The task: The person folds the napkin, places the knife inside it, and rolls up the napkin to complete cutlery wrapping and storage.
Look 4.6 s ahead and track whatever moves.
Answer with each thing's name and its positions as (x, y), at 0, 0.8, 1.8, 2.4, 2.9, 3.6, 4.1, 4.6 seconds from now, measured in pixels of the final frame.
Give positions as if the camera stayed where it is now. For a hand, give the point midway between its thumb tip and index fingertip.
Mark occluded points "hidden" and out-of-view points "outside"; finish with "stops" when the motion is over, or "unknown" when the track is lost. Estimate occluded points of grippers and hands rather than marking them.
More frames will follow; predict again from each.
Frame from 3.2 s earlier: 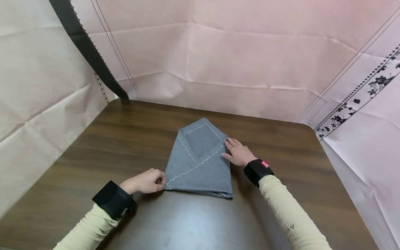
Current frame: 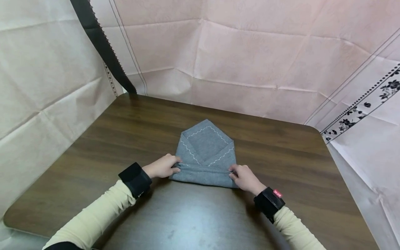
left hand: (179, 170) (179, 173) (179, 173) (178, 175) (180, 168) (180, 162) (179, 167) (178, 168)
right hand: (228, 174) (229, 174) (228, 177) (228, 181) (231, 175) (235, 167) (232, 176) (235, 176)

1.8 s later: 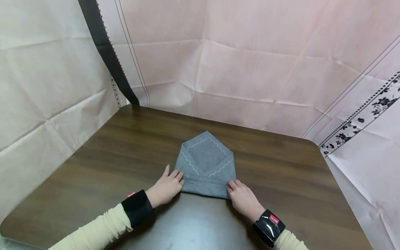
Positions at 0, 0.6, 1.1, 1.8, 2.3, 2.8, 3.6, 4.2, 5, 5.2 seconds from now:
gray cloth napkin: (206, 168) (205, 167) (207, 171) (208, 170) (207, 169) (207, 172) (208, 171) (208, 172) (209, 181) (210, 177)
left hand: (178, 184) (178, 186) (180, 179) (180, 172) (179, 178) (178, 179) (177, 166) (181, 173) (179, 168) (181, 164)
right hand: (227, 189) (228, 192) (230, 187) (234, 179) (232, 188) (235, 188) (237, 175) (233, 180) (240, 181) (239, 175)

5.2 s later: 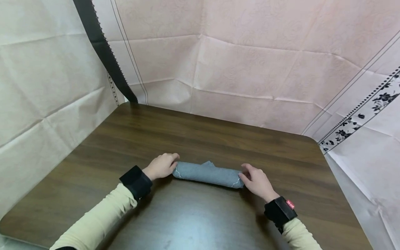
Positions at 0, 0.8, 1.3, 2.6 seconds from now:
left hand: (179, 162) (195, 176) (195, 172) (199, 178)
right hand: (237, 172) (218, 180) (219, 177) (213, 181)

